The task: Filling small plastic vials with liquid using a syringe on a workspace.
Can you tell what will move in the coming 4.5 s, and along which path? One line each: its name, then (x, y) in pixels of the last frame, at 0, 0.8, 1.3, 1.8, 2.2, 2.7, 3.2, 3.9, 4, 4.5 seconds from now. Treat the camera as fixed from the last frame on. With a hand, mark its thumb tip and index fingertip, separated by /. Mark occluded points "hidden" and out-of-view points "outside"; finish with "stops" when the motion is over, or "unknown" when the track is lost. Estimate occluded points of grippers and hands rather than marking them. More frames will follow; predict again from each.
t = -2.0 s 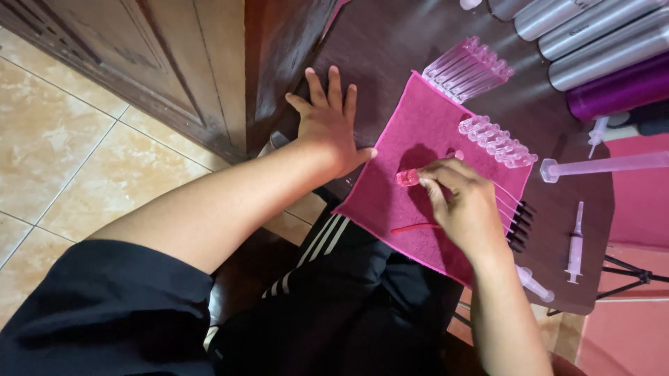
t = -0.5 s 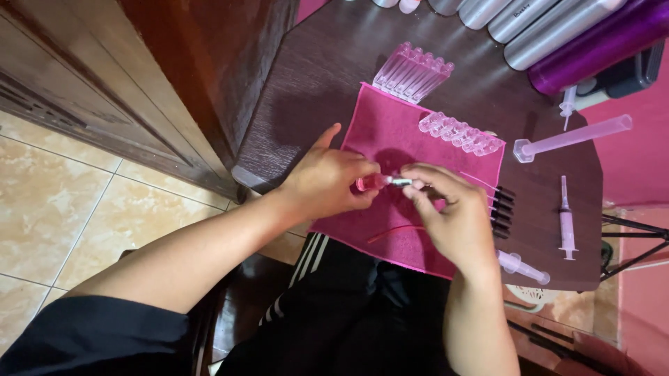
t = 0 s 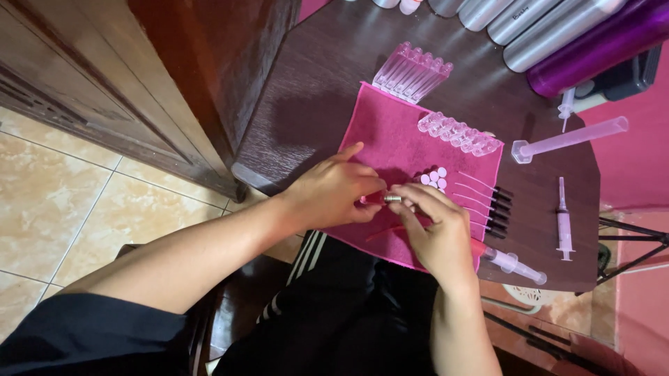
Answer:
small vial with silver spray top: (379, 198) (381, 213) (389, 218) (482, 102) (453, 92) stops
left hand: (378, 211)/(382, 189) (374, 220)/(377, 201) (381, 226)/(388, 211) (333, 128)/(315, 77) (328, 125)/(308, 90) (328, 121)/(307, 87) (332, 120)/(313, 81) (324, 133)/(296, 113) (331, 136)/(310, 121) (392, 150)/(387, 152)
right hand: (392, 204)/(388, 192) (380, 221)/(386, 203) (387, 227)/(392, 215) (488, 100)/(487, 91) (460, 90)/(457, 87) (477, 90)/(475, 73) (578, 243)/(565, 217) (572, 254)/(574, 239) (570, 251)/(573, 237) (556, 245)/(565, 235)

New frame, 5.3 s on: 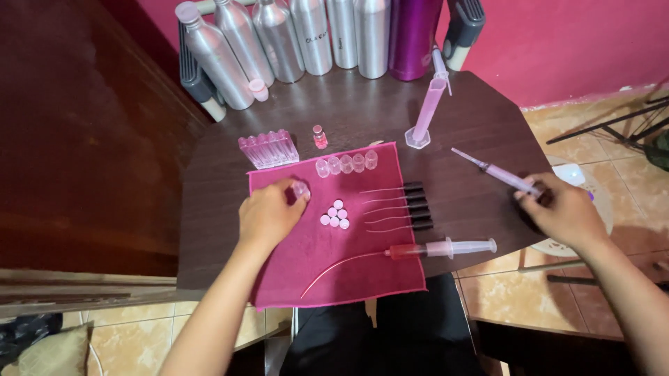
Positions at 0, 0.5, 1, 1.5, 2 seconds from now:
small clear open vial: (301, 190) (295, 228) stops
small syringe with needle: (508, 179) (544, 168) (356, 299) (362, 290) (331, 250)
clear needle cap: (463, 156) (495, 139) (311, 304) (314, 297) (299, 259)
left hand: (303, 194)/(303, 190) (296, 247)/(280, 200) (315, 307)/(314, 296) (311, 305)/(308, 295) (289, 265)/(283, 262)
right hand: (521, 198)/(523, 187) (573, 182)/(567, 180) (388, 305)/(380, 284) (387, 301)/(383, 274) (465, 270)/(452, 234)

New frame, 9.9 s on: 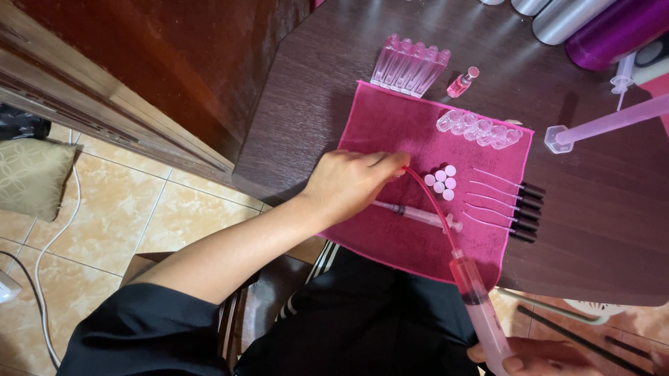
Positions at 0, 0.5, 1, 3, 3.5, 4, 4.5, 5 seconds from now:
large syringe with red tube: (481, 307) (481, 308) (480, 309) (550, 300) (493, 271) (490, 251) (478, 254) (478, 254)
left hand: (399, 170)/(400, 160) (399, 172)/(401, 161) (399, 171)/(401, 162) (389, 169)/(388, 168) (340, 222)/(342, 222) (359, 217)/(353, 209) (360, 209)/(348, 200) (361, 204)/(361, 194)
right hand: (592, 335)/(488, 351) (501, 321)/(527, 354) (503, 321)/(527, 358) outside/(667, 332) (510, 303)/(514, 276) (517, 274)/(524, 261) (479, 254)/(484, 241) (420, 230)/(423, 207)

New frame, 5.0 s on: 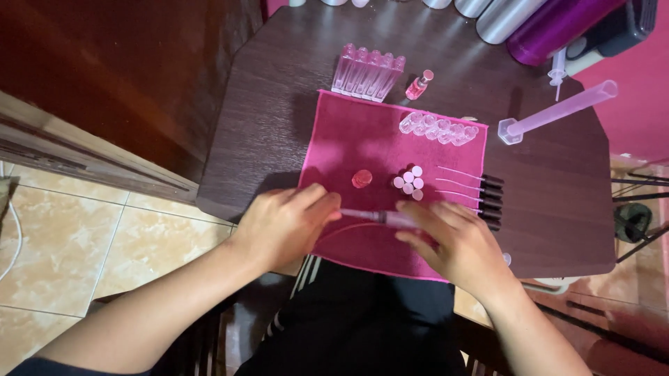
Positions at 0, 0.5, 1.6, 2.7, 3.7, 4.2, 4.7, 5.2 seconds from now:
small syringe with needle: (397, 219) (531, 268) outside (430, 148) (427, 148) (392, 151) (398, 151) (400, 162)
clear needle cap: (351, 213) (348, 207) (343, 202) (343, 202) (343, 202) (343, 202) hidden hidden
left hand: (338, 213)/(337, 203) (321, 212)/(317, 209) (300, 182)/(315, 181) (301, 185)/(330, 159) (303, 184)/(329, 160) (322, 175)/(341, 153) (386, 174)/(400, 148) (387, 178)/(391, 172)
right hand: (398, 232)/(398, 210) (523, 284)/(529, 261) outside (437, 172)/(424, 138) (429, 145)/(414, 146) (407, 139)/(402, 127) (415, 134)/(400, 123) (406, 149)/(396, 149)

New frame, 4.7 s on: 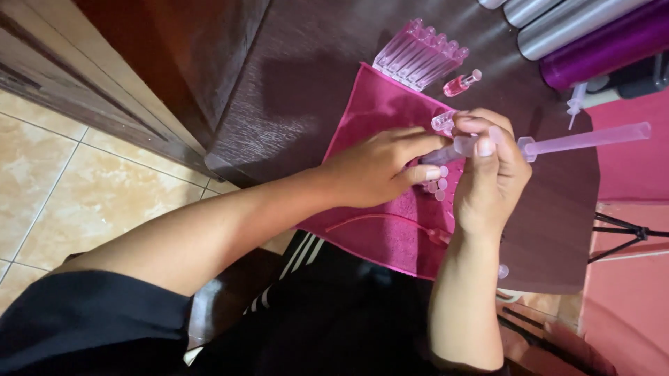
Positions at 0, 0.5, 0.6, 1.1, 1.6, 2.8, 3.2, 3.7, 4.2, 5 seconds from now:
small syringe with needle: (452, 153) (451, 164) (452, 165) (461, 163) (469, 163) stops
left hand: (441, 175)/(457, 151) (437, 179)/(435, 172) (438, 178)/(435, 172) (434, 169)/(438, 180) (434, 173)/(437, 174) (431, 173)/(421, 181) (432, 174)/(428, 179) (434, 176)/(421, 180) (433, 176)/(433, 175) (433, 177)/(428, 177)
right hand: (488, 140)/(464, 125) (480, 155)/(455, 151) (483, 157)/(457, 155) (503, 159)/(479, 155) (513, 160)/(491, 156) (518, 153)/(495, 152) (520, 156)/(495, 154) stops

